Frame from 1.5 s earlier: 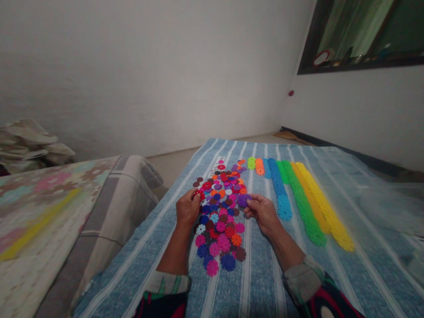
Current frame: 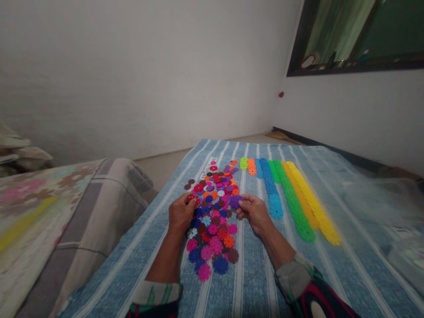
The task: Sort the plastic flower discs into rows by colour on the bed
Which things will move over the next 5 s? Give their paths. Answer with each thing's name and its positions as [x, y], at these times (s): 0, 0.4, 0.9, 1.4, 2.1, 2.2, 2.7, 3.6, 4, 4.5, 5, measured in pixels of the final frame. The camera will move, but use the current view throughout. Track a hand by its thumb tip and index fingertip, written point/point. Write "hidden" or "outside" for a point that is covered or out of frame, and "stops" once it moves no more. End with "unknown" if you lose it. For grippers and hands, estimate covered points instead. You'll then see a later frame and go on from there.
purple flower disc: hidden hidden hidden hidden hidden hidden hidden [215, 188] [226, 201] [230, 204] hidden
left hand: [195, 199]/[195, 194] [197, 199]/[195, 194] [198, 200]/[196, 195] [198, 198]/[199, 195] [218, 189]/[221, 188] [217, 191]/[222, 188] [215, 194]/[219, 191] [213, 192]/[208, 189] [224, 203]/[220, 203] [230, 206]/[225, 206] [218, 202]/[216, 207]

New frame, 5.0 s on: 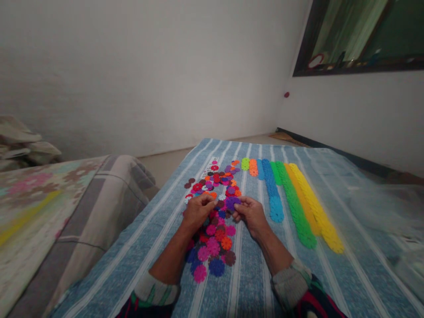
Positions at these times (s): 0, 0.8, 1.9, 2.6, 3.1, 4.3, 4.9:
stack of purple flower discs: [233, 204] [232, 205] [232, 205] [246, 166] stops
left hand: [217, 202]/[214, 208] [208, 204]/[204, 206] [205, 202]/[202, 203] [203, 204]/[202, 205] [202, 206]/[203, 206] stops
right hand: [233, 204]/[234, 201] [233, 206]/[235, 203] [233, 206]/[234, 202] [248, 169]/[245, 166] [245, 167]/[244, 165] [249, 162]/[246, 160] [240, 191]/[238, 192]

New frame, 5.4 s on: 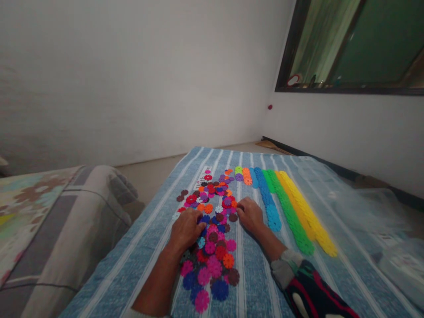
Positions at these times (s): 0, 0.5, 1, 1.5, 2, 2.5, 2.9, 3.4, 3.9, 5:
purple flower disc: hidden hidden [199, 218] [197, 219] [199, 220] [217, 221] [232, 203] [239, 199] [238, 199] [233, 202]
left hand: [203, 223]/[201, 222] [202, 224]/[202, 221] [202, 224]/[201, 218] [195, 214]/[194, 215] [199, 213]/[198, 209] [216, 217]/[216, 210] [217, 217]/[218, 211] [218, 223]/[219, 221] [224, 227]/[226, 217] [220, 225]/[221, 215]
right hand: [239, 208]/[237, 210] [239, 209]/[237, 211] [239, 209]/[237, 211] [241, 208]/[238, 211] [227, 215]/[224, 217] [221, 221]/[219, 219] [234, 205]/[237, 206] [241, 200]/[244, 201] [241, 201]/[243, 202] [237, 202]/[238, 203]

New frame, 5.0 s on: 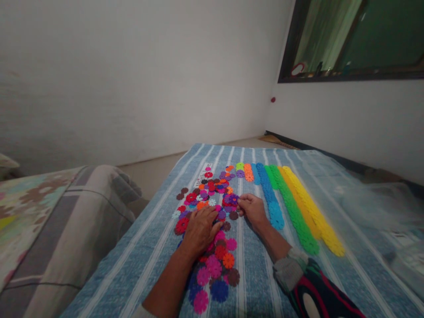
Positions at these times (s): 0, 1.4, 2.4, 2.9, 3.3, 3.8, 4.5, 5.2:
purple flower disc: [233, 200] [239, 174] [240, 175] hidden hidden hidden hidden hidden
left hand: [220, 223]/[221, 213] [217, 224]/[218, 218] [217, 225]/[218, 220] [217, 223]/[218, 219] [215, 222]/[217, 219] [212, 219]/[213, 221] [210, 217]/[211, 222] [184, 209]/[187, 211]
right hand: [237, 200]/[238, 201] [245, 175]/[242, 178] [245, 174]/[243, 174] [237, 178]/[234, 178] [230, 192]/[228, 193] [234, 202]/[230, 202] [231, 212]/[226, 210] [220, 224]/[216, 219]

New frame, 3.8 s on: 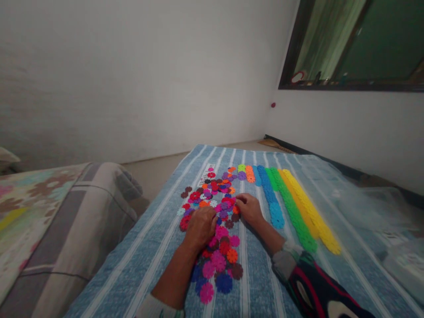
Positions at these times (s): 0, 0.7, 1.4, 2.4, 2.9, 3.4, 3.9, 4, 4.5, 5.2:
red flower disc: hidden hidden hidden hidden [226, 202] [227, 201] [227, 204] [226, 203] [227, 198] [215, 210]
red flower disc: hidden hidden hidden hidden hidden [187, 210] [186, 210] [186, 210] [190, 213] [212, 211]
left hand: [216, 217]/[217, 218] [214, 214]/[214, 219] [189, 206]/[191, 208] [190, 226]/[184, 227] [191, 216]/[183, 224] [190, 214]/[184, 222] [192, 214]/[186, 222] [192, 214]/[186, 222] [194, 211]/[191, 218] [213, 209]/[215, 210]
right hand: [237, 201]/[233, 201] [234, 210]/[229, 209] [223, 221]/[220, 216] [230, 215]/[227, 221] [230, 201]/[229, 197] [228, 201]/[230, 205] [226, 204]/[228, 202] [226, 204]/[226, 201] [229, 196]/[230, 197] [216, 206]/[218, 207]

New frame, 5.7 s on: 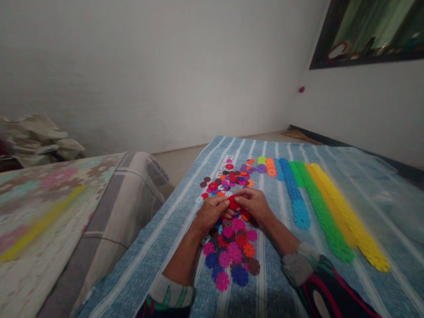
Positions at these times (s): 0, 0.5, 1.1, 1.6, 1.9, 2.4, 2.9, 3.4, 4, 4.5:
red flower disc: [233, 202] [245, 195] [257, 188] [257, 186] [249, 191] [246, 195] [247, 192] [272, 169] stops
red flower disc: [213, 187] [213, 187] [213, 185] [222, 184] [242, 193] [242, 196] hidden hidden hidden hidden
left hand: [234, 202]/[236, 205] [208, 193]/[210, 193] [213, 188]/[211, 188] [220, 183]/[219, 184] [242, 193]/[239, 193] [245, 196]/[239, 196] [242, 193]/[238, 193] [228, 190]/[229, 191] [223, 188]/[224, 190] [214, 185]/[215, 187]

